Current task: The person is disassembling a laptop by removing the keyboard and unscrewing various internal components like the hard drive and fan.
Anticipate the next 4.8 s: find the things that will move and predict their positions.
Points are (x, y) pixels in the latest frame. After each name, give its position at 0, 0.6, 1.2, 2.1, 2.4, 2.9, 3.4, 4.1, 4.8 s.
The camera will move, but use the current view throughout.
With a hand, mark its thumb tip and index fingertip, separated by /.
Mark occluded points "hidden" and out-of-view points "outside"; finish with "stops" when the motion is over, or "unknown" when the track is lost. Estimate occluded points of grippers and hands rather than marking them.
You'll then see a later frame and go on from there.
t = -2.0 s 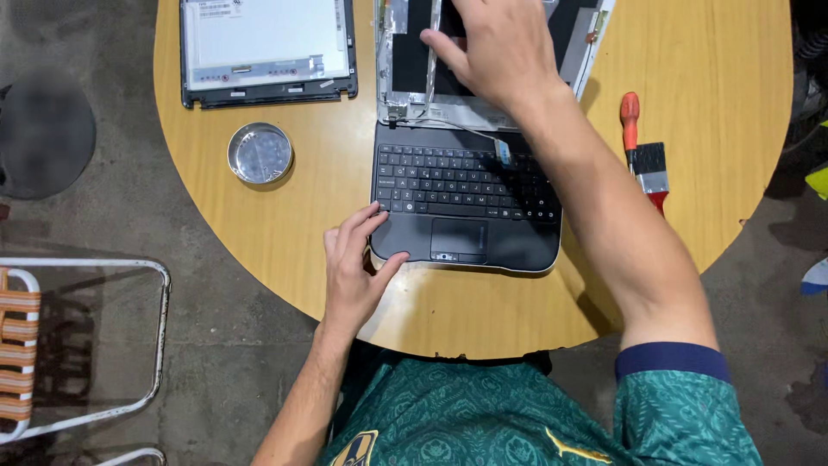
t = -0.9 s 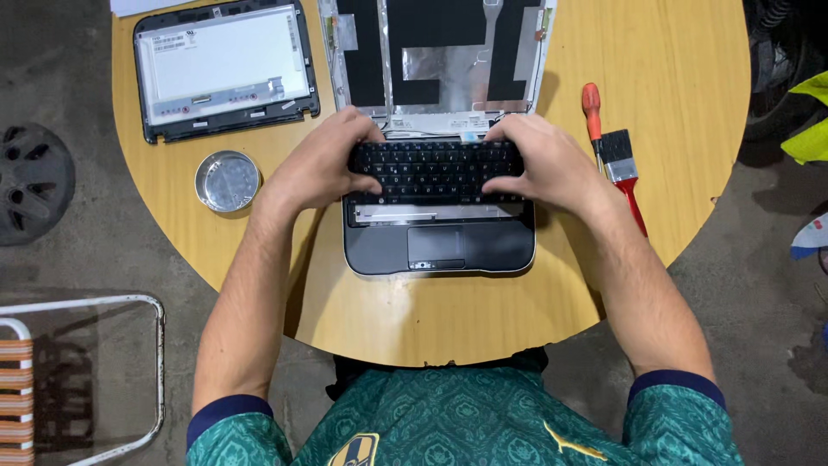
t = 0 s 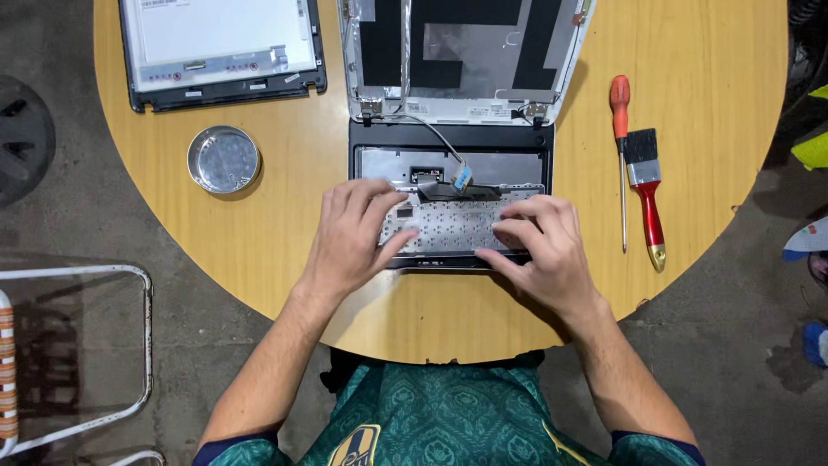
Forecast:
left hand: (419, 235)/(406, 194) (405, 178)/(404, 170) (406, 174)/(406, 171) (396, 183)/(403, 166) (397, 177)/(406, 165) (400, 181)/(415, 164) (403, 191)/(414, 161) (399, 169)/(408, 166) (407, 186)/(408, 171)
right hand: (478, 246)/(496, 227) (485, 205)/(492, 193) (479, 203)/(483, 187) (484, 198)/(485, 187) (482, 200)/(485, 189) (484, 200)/(485, 188) (482, 200)/(483, 189) (485, 193)/(487, 185) (449, 201)/(450, 166)

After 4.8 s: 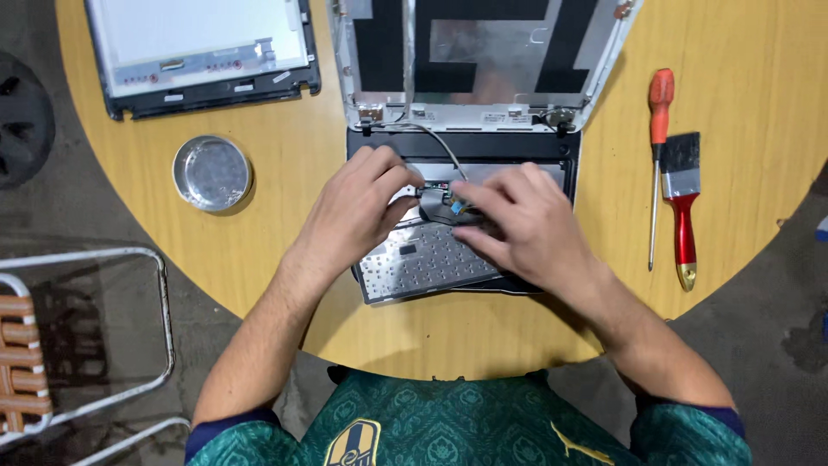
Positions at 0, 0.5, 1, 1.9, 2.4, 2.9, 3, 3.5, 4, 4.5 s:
black laptop keyboard: (446, 251) (468, 243) (460, 234) (459, 236) (460, 237) (459, 240) (457, 239) (458, 238) (451, 237) (451, 238)
orange-handled screwdriver: (656, 158) (665, 132) (711, 135) (566, 238) (531, 293) (516, 294) (514, 298) (554, 322) (459, 307) (448, 301)
left hand: (412, 203)/(413, 189) (447, 292)/(456, 213) (449, 277)/(455, 201) (441, 270)/(445, 219) (442, 271)/(446, 221) (442, 272)/(446, 223) (442, 273)/(446, 223) (443, 272)/(447, 223) (439, 272)/(433, 234) (438, 274)/(429, 236)
right hand: (459, 223)/(461, 186) (602, 143)/(620, 120) (732, 75)/(742, 79) (595, 260)/(664, 256) (526, 329)/(582, 338) (512, 337)/(539, 327) (510, 342)/(537, 342) (536, 369)/(574, 374) (449, 367)/(472, 359) (428, 357)/(450, 351)

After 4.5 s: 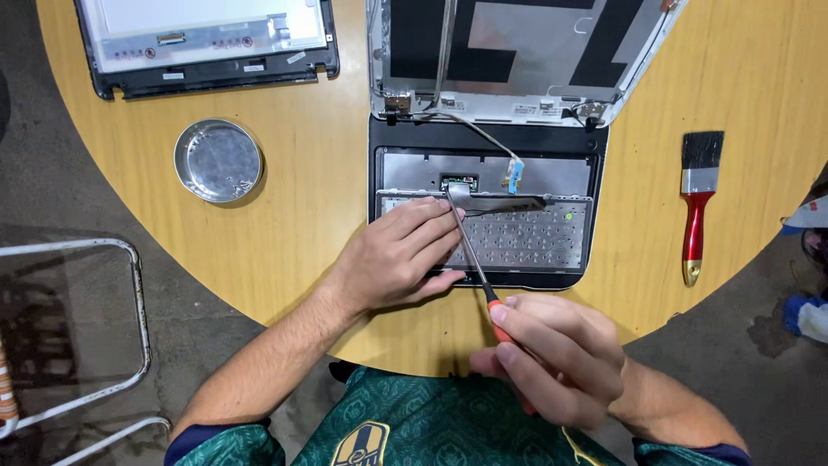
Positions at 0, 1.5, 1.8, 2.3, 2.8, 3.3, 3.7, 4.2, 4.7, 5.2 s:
black laptop keyboard: (484, 233) (483, 236) (482, 236) (482, 235) (484, 234) (483, 236) (483, 233) (484, 235) (483, 256) (491, 238)
orange-handled screwdriver: (493, 299) (486, 321) (486, 307) (478, 294) (478, 310) (498, 306) (477, 309) (511, 346) (670, 198) (645, 178)
left hand: (469, 270)/(460, 230) (470, 272)/(462, 232) (469, 272)/(460, 234) (469, 272)/(459, 233) (469, 271)/(462, 231) (470, 272)/(462, 233) (467, 270)/(460, 232) (470, 273)/(462, 233) (469, 292)/(459, 256) (467, 275)/(471, 187)
right hand: (478, 358)/(510, 353) (465, 380)/(490, 362) (465, 364)/(487, 335) (457, 354)/(480, 323) (459, 363)/(474, 344) (474, 356)/(497, 323) (464, 362)/(474, 334) (502, 405)/(510, 384) (631, 233)/(651, 219) (613, 211)/(625, 196)

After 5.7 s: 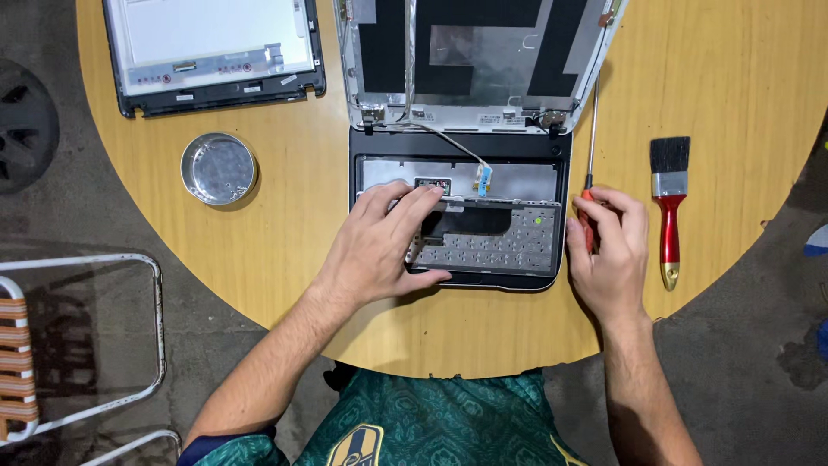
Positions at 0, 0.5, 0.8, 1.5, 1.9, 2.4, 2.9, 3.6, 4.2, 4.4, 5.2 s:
black laptop keyboard: (458, 234) (462, 236) (459, 231) (467, 204) (464, 206) (444, 242) (364, 265) (183, 52) (182, 20) (196, 20) (196, 20)
left hand: (442, 273)/(440, 187) (437, 276)/(425, 205) (439, 270)/(437, 237) (365, 192)/(376, 175) (368, 210)/(369, 181) (353, 249)/(347, 255) (280, 268)/(277, 255) (218, 283)/(227, 281) (236, 270)/(236, 274) (249, 270)/(251, 273) (381, 242)/(352, 193)
right hand: (573, 217)/(577, 200) (493, 273)/(514, 228) (486, 280)/(507, 228) (573, 179)/(572, 177) (547, 196)/(558, 177) (514, 242)/(525, 257) (368, 308)/(351, 240) (197, 113)/(146, 3) (206, 86)/outside (250, 150)/(206, 82) (483, 276)/(504, 222)

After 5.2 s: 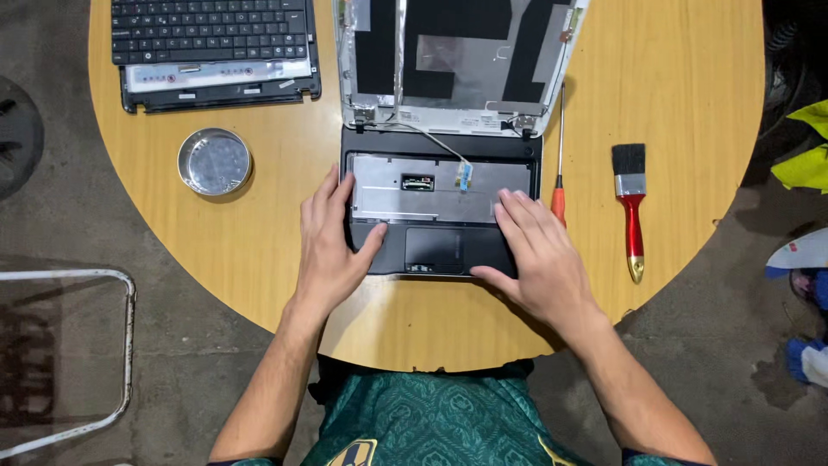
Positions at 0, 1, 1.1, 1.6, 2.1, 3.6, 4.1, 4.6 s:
silver metal cover plate: (441, 190) (441, 190) (441, 190) (437, 192) (437, 195) (416, 198) (398, 245) (284, 264)
left hand: (377, 229)/(351, 181) (368, 213)/(344, 167) (365, 210)/(342, 167) (370, 212)/(368, 156) (379, 221)/(369, 161) (358, 185)/(345, 171) (316, 235)/(306, 216) (209, 281)/(215, 264)
right hand: (471, 263)/(490, 209) (449, 257)/(463, 199) (445, 260)/(463, 199) (495, 218)/(508, 161) (499, 221)/(504, 160) (518, 236)/(528, 200) (454, 262)/(476, 210) (298, 277)/(260, 224)

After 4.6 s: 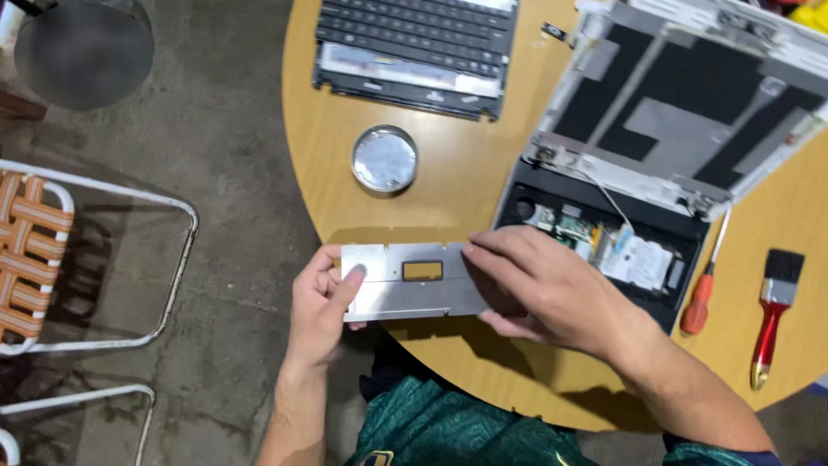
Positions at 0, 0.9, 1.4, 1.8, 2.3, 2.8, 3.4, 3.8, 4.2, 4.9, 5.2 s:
orange-handled screwdriver: (709, 272) (709, 272) (709, 272) (709, 272) (709, 272) (709, 272) (713, 267) outside outside outside outside
silver metal cover plate: (440, 280) (400, 14) (415, 25) stops
left hand: (369, 276)/(368, 257) (379, 239)/(377, 250) (389, 241)/(393, 246) (419, 246)/(417, 252) (499, 315)/(447, 259) (457, 268)/(474, 301) (463, 272)/(475, 239) (479, 243)/(484, 233) (470, 267)/(486, 256) (464, 267)/(473, 267) (466, 263)/(474, 267)
right hand: (480, 307)/(466, 249) (421, 75)/(426, 12) (680, 412)/(664, 407) unknown

